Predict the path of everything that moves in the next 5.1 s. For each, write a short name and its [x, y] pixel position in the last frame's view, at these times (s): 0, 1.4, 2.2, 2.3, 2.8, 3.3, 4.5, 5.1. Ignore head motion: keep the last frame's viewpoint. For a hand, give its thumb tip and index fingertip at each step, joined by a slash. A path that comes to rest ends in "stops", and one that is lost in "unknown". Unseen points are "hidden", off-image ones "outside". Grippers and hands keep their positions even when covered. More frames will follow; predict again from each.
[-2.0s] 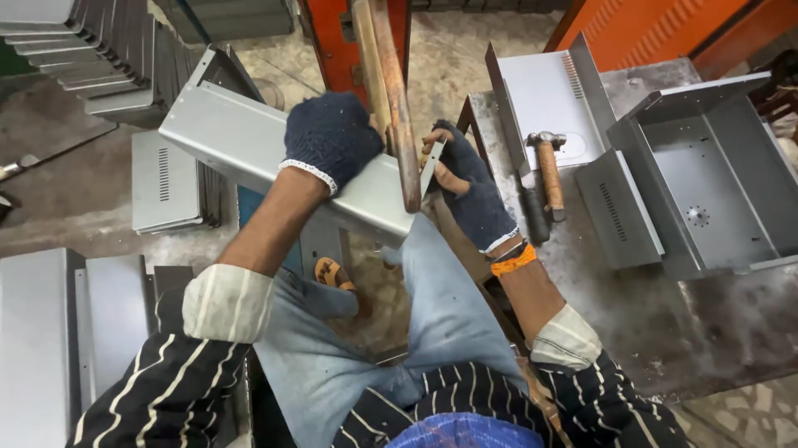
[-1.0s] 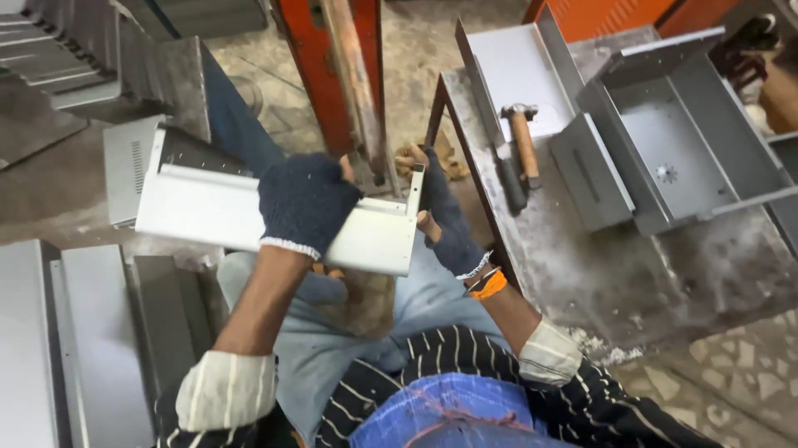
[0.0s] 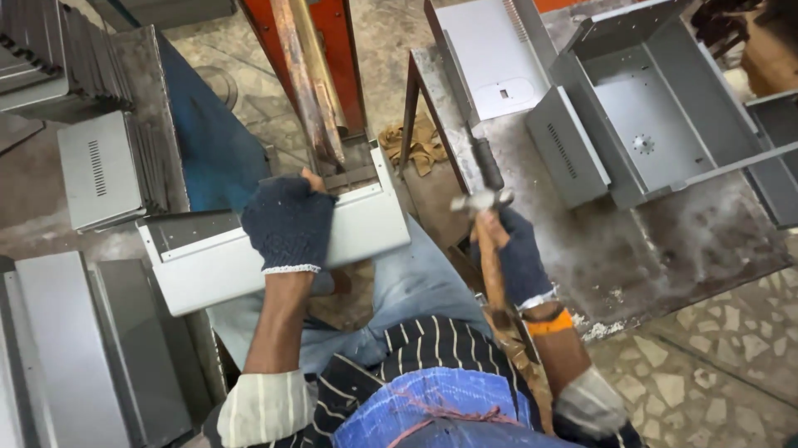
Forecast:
gray sheet-metal enclosure: [274, 243] [323, 220] [751, 55] [763, 45] [723, 59] [666, 91] stops
wooden-handled ball-peen hammer: [490, 249] [486, 105] [491, 110] stops
gray sheet-metal enclosure body with keyholes: outside outside outside outside outside outside outside [4, 89]
left hand: [313, 175]/[308, 193] [330, 176]/[325, 203] [546, 194]/[544, 178] [517, 194]/[514, 183] [444, 193]/[456, 179] [246, 203]/[246, 193] outside [159, 163]/[85, 125]
right hand: [490, 217]/[476, 217] [480, 128]/[484, 108] outside [696, 31]/[725, 40] [630, 73]/[660, 62] [312, 254]/[315, 245] [105, 282]/outside [113, 139]/outside

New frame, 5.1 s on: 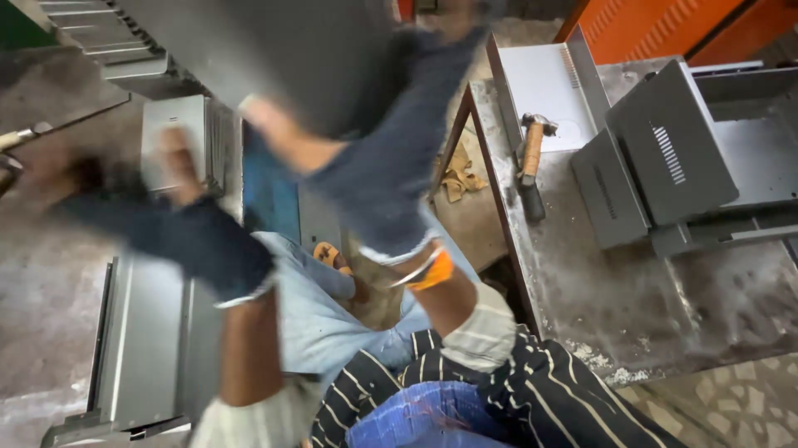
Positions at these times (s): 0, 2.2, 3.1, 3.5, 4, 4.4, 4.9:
gray sheet-metal enclosure body with keyholes: [274, 56] hidden [454, 123] stops
small vented metal end panel: [172, 139] [171, 129] [166, 125] [158, 78] [284, 189] [338, 216] [336, 219]
left hand: [259, 143]/[210, 104] [175, 146]/[129, 149] [186, 142]/[140, 144] [156, 122]/[160, 125] [306, 197]/[334, 183] [336, 228]/[350, 223] [325, 213]/[361, 224]

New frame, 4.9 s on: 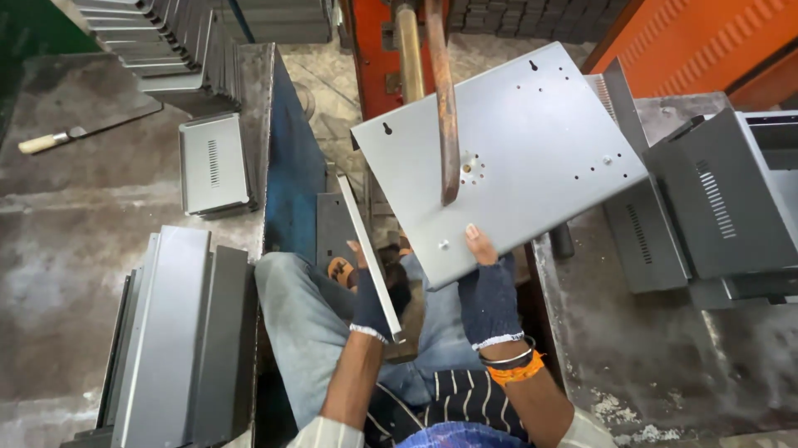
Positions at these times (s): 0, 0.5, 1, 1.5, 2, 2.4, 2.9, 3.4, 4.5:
gray sheet-metal enclosure body with keyholes: [499, 162] [499, 171] [490, 163] [496, 120] [495, 106] [501, 108] [485, 131] [489, 137] [488, 112]
small vented metal end panel: [370, 258] [388, 228] [387, 213] [395, 168] [396, 148] [397, 149] [395, 205] [477, 239] [478, 217]
left hand: [354, 243]/[390, 257] [363, 210]/[399, 220] [392, 226]/[398, 202] [445, 245]/[384, 171] [447, 220]/[386, 148] [444, 226]/[391, 154] [406, 215]/[376, 176] [395, 204]/[402, 179] [398, 192]/[408, 180]
right hand: [471, 239]/[471, 226] [473, 256]/[474, 233] [478, 233]/[475, 218] [480, 183]/[479, 168] [481, 165]/[470, 156] [480, 171]/[474, 160] [496, 196]/[498, 179] [557, 177]/[539, 161] [556, 164]/[535, 158]

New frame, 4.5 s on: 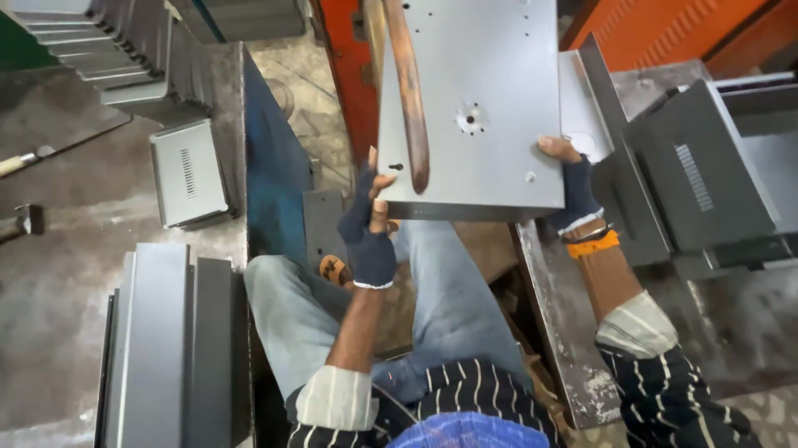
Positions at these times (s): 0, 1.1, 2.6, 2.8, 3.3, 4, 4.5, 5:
wooden-handled ball-peen hammer: hidden [556, 154] [478, 346] [465, 347] [459, 329] [563, 140] [607, 169] [607, 169]
gray sheet-metal enclosure body with keyholes: [470, 100] [448, 134] [431, 145] [433, 147] [415, 139] [440, 128] [463, 129] [485, 105]
small vented metal end panel: [468, 212] [485, 231] [479, 236] [492, 230] [500, 213] [471, 231] [474, 244] [501, 216]
left hand: [381, 196]/[391, 181] [399, 189]/[381, 175] [386, 196]/[381, 189] [387, 196]/[379, 187] [387, 196]/[371, 186] [384, 183]/[376, 171] [430, 246]/[371, 178] [447, 222]/[402, 175]
right hand: [545, 148]/[523, 143] [556, 170]/[562, 174] [431, 307]/[437, 275] [426, 298]/[429, 251] [433, 272]/[439, 257] [544, 169]/[552, 160] [546, 127]/[518, 123] [564, 110]/[530, 109]

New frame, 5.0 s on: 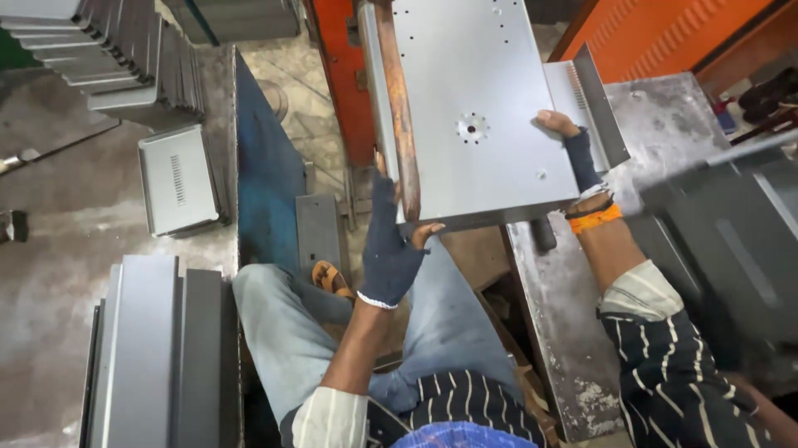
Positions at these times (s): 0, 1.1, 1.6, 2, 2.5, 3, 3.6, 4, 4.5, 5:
gray sheet-metal enclosure body with keyholes: [470, 109] [430, 115] [382, 116] [390, 114] [438, 223] [487, 175] [509, 167] [513, 172] [522, 171] [519, 169]
small vented metal end panel: [486, 218] [424, 235] [373, 235] [369, 230] [396, 253] [390, 216] [402, 228] [407, 229] stops
left hand: [434, 223]/[389, 177] [359, 238]/[335, 202] [307, 229]/[289, 202] [308, 221]/[298, 204] [369, 198]/[337, 189] [398, 202]/[376, 157] [415, 228]/[392, 173] [416, 231]/[397, 179] [417, 240]/[394, 184] [417, 239]/[394, 188]
right hand: [546, 115]/[515, 113] [505, 145]/[486, 141] [456, 144]/[437, 141] [476, 145]/[456, 139] [485, 174]/[510, 141] [431, 144]/[451, 163] [445, 159]/[467, 174] [448, 166]/[471, 179] stops

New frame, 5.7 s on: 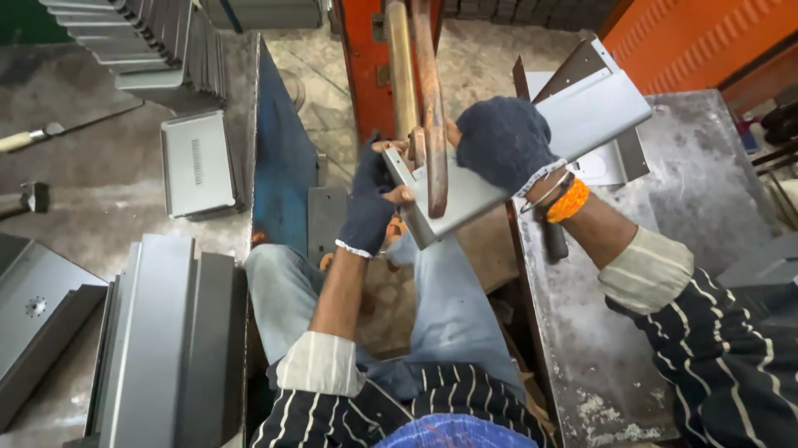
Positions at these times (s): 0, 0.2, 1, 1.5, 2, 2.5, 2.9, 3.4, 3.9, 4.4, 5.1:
gray sheet-metal enclosure body with keyholes: [517, 147] [513, 154] [465, 252] [399, 255] [316, 169] [309, 166] [309, 173] [314, 179] [325, 160] [321, 164] [328, 242]
small vented metal end panel: [409, 202] [408, 207] [379, 268] [465, 271] [449, 200] [447, 203] [446, 204] [445, 207] [447, 190] [450, 192] [461, 256]
left hand: [417, 195]/[394, 150] [377, 166]/[393, 157] [301, 242]/[333, 220] [374, 204]/[370, 229] [390, 148]/[373, 156] [385, 154]/[375, 159] [385, 161]/[375, 164] [386, 155]/[369, 163] [391, 141]/[377, 142] [397, 137]/[380, 143] [400, 204]/[381, 218]
right hand: [456, 138]/[471, 145] [451, 137]/[471, 148] [461, 203]/[483, 237] [575, 221]/[534, 198] [434, 228]/[455, 162] [436, 224]/[454, 164] [437, 229]/[456, 168] [434, 230]/[452, 173] [457, 176]/[452, 146] [458, 189]/[458, 152] [469, 270]/[483, 187]

